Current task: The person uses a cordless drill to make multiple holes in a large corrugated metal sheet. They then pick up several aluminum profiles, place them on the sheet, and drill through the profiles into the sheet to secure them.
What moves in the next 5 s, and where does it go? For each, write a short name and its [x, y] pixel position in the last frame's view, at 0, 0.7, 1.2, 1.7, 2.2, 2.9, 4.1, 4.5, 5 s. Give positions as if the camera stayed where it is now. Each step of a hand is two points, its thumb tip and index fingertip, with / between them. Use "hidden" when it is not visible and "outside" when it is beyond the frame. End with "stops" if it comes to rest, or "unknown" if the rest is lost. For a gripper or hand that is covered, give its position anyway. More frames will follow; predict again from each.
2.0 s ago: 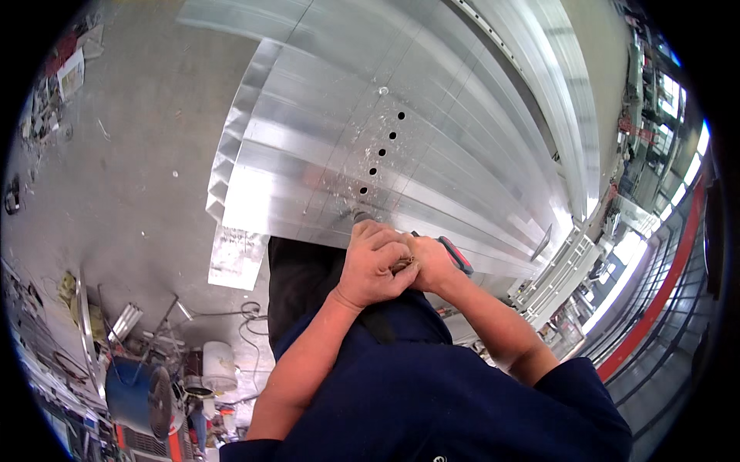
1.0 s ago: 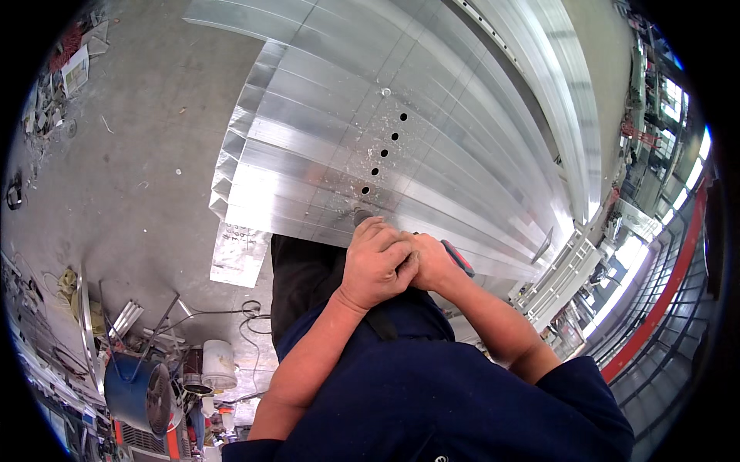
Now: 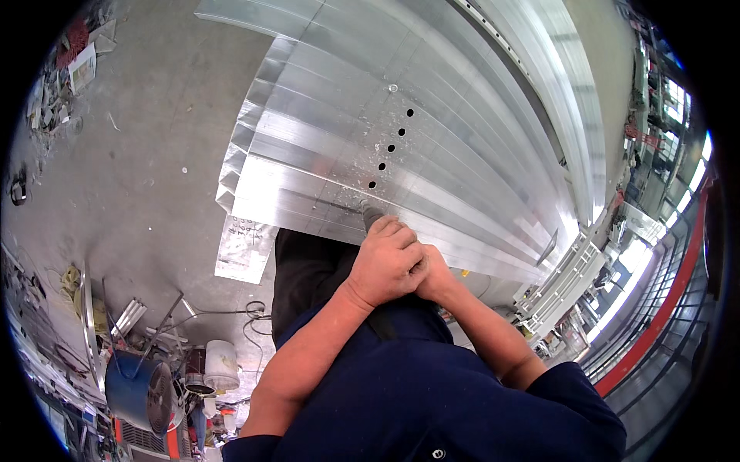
blue and red cordless drill: [395, 243] [384, 281] [375, 301] [392, 317] [435, 295] [394, 270] [390, 263] stops
left hand: [420, 259]/[417, 254] [387, 293]/[380, 274] [283, 270]/[282, 253] [305, 307]/[294, 290] [208, 294]/[200, 285] [415, 291]/[414, 275] [414, 273]/[414, 267] [407, 269]/[402, 268] [408, 266]/[405, 264]
right hand: [395, 271]/[393, 258] [379, 297]/[380, 278] [372, 322]/[367, 303] [391, 334]/[391, 320] [415, 320]/[415, 304] [385, 283]/[384, 278] [389, 283]/[388, 275] [389, 277]/[392, 268] [388, 277]/[395, 266]

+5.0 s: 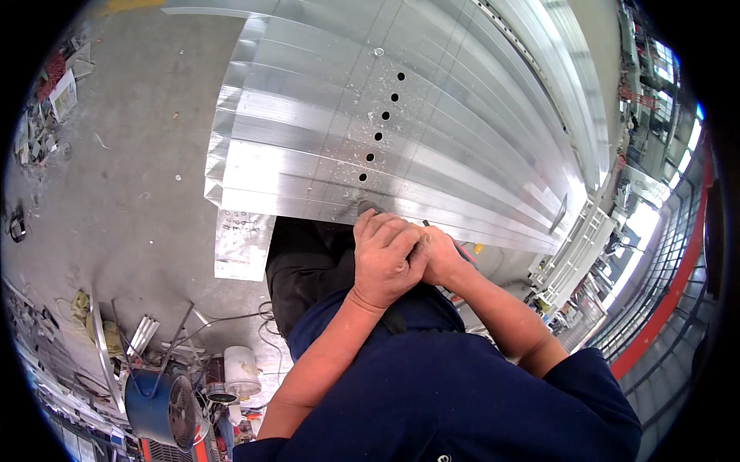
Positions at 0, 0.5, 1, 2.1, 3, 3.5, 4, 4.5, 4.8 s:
blue and red cordless drill: [400, 238] [401, 237] [394, 229] [414, 271] [397, 260] [398, 255] [401, 260] stops
left hand: [421, 241]/[417, 238] [422, 240]/[416, 235] [412, 228]/[407, 224] [474, 330]/[477, 311] [428, 280]/[426, 273] [427, 267]/[420, 265] [423, 270]/[415, 265] [412, 261]/[400, 267] [412, 263]/[400, 265]
right hand: [400, 258]/[406, 244] [398, 256]/[405, 246] [390, 254]/[390, 246] [418, 279]/[411, 269] [394, 277]/[391, 265] [398, 278]/[396, 266] [392, 278]/[395, 260] [392, 267]/[404, 253] [393, 268]/[405, 256]

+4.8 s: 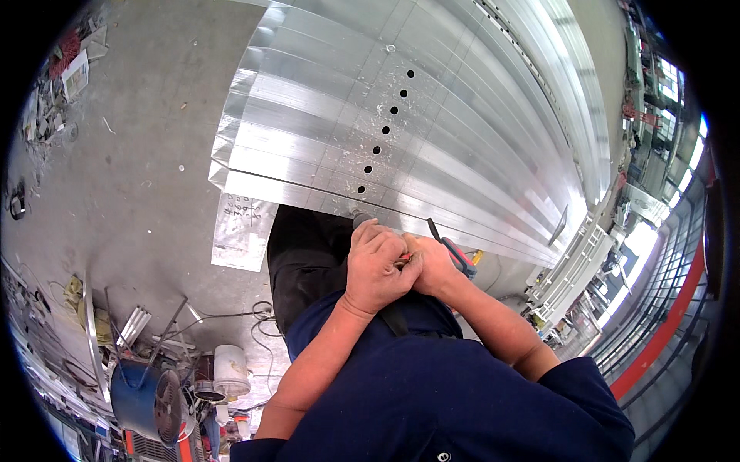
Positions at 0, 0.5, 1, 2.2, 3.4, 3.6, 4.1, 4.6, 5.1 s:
blue and red cordless drill: [401, 255] [400, 255] [402, 256] [424, 262] [380, 333] [367, 337] [355, 343] hidden hidden
left hand: [414, 256]/[402, 256] [413, 255]/[398, 256] [411, 257]/[399, 259] [442, 287]/[439, 273] [211, 258]/[205, 252] [253, 267]/[249, 260] [264, 213]/[255, 218] [367, 227]/[357, 217] [413, 256]/[410, 243]
right hand: [394, 264]/[407, 253] [392, 262]/[406, 253] [392, 264]/[404, 251] [412, 288]/[412, 269] [374, 340]/[375, 342] [362, 350]/[361, 349] [347, 353]/[347, 351] [376, 342]/[387, 340] [346, 334]/[348, 330]

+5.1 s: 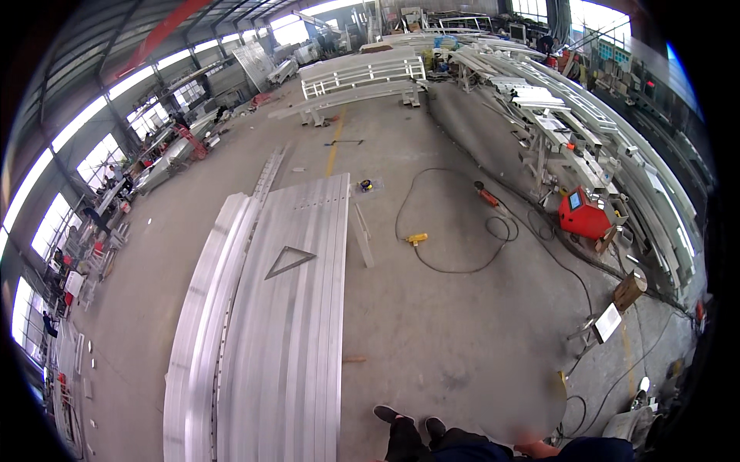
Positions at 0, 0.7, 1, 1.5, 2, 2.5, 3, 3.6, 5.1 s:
blue and red cordless drill: hidden [353, 296] [276, 188] [356, 114] [326, 134] [328, 162] hidden hidden hidden
left hand: [385, 461]/[380, 460] [387, 370]/[389, 376] [377, 325]/[400, 327] [379, 240]/[389, 244] [328, 195]/[323, 205] [318, 225]/[312, 230] [340, 200]/[334, 198] [418, 167]/[414, 172] [481, 95]/[479, 97]
right hand: [517, 442]/[517, 434] [446, 360]/[459, 341] [403, 346]/[405, 321] [394, 267]/[393, 239] [440, 239]/[444, 233] [454, 239]/[465, 246] [473, 217]/[478, 224] [488, 192]/[492, 199] [545, 122]/[551, 123]

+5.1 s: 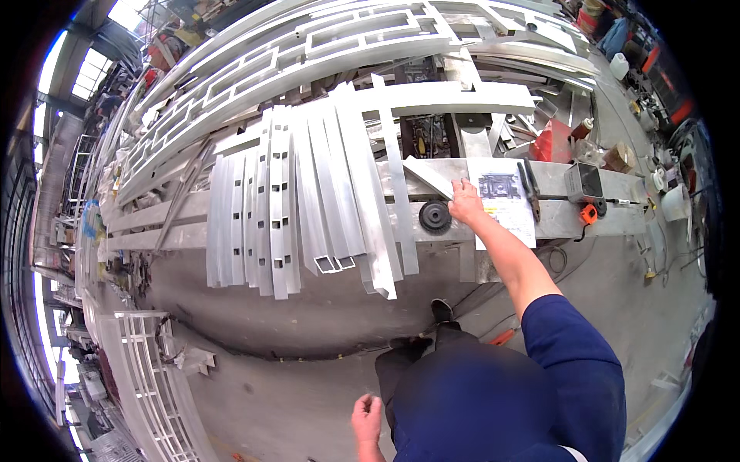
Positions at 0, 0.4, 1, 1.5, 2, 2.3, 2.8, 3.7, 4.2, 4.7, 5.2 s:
bundle of aluminum profiles: [372, 191] [372, 191] [372, 191] [374, 181] [383, 170] [391, 175] [400, 185] hidden [624, 453] hidden hidden
left hand: [378, 399]/[371, 396] [353, 330]/[343, 324] [331, 233]/[309, 211] [391, 280]/[383, 278] [394, 232]/[404, 233] [388, 220]/[408, 226] [371, 216]/[405, 215] [614, 428]/[635, 397] [621, 430]/[632, 421] [645, 435]/[652, 427] unknown
right hand: [455, 205]/[454, 185] [465, 213]/[476, 199] [409, 266]/[428, 258] [403, 268]/[411, 262] [426, 255]/[429, 239] [427, 261]/[434, 239] [410, 312]/[434, 265] outside/[617, 449] [620, 453]/[622, 446] unknown

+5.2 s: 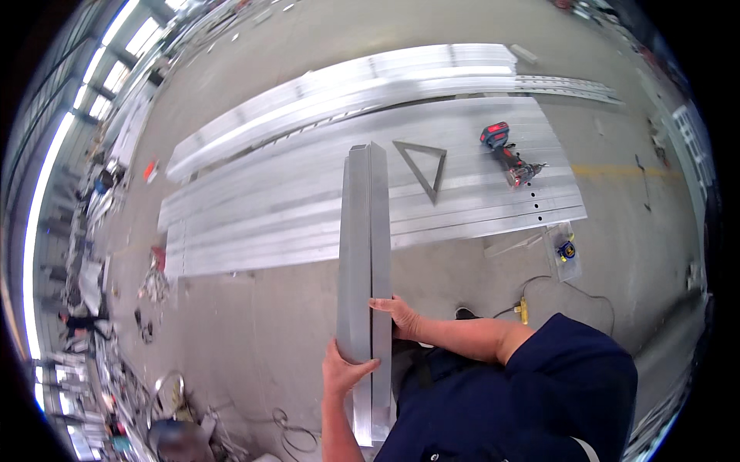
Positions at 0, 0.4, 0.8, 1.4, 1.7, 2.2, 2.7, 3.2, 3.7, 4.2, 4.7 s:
bundle of aluminum profiles: [365, 286] [336, 252] [318, 227] [323, 218] [326, 218] [325, 218] [323, 216] [304, 225] [294, 221] [316, 214] [300, 223]
left hand: [377, 363]/[335, 337] [307, 308]/[295, 270] [261, 263]/[265, 232] [274, 237]/[277, 221] [282, 251]/[287, 233] [271, 243]/[276, 240] [276, 249]/[283, 237] [274, 253]/[277, 230] [227, 250]/[228, 240] [231, 256]/[230, 244] [226, 256]/[225, 254]
right hand: [370, 300]/[363, 302] [335, 254]/[326, 256] [306, 240]/[307, 241] [303, 230]/[315, 237] [307, 233]/[323, 243] [300, 232]/[315, 244] [299, 230]/[306, 239] [314, 235]/[319, 244] [322, 219]/[329, 214] [306, 209]/[311, 195] [346, 213]/[352, 195]

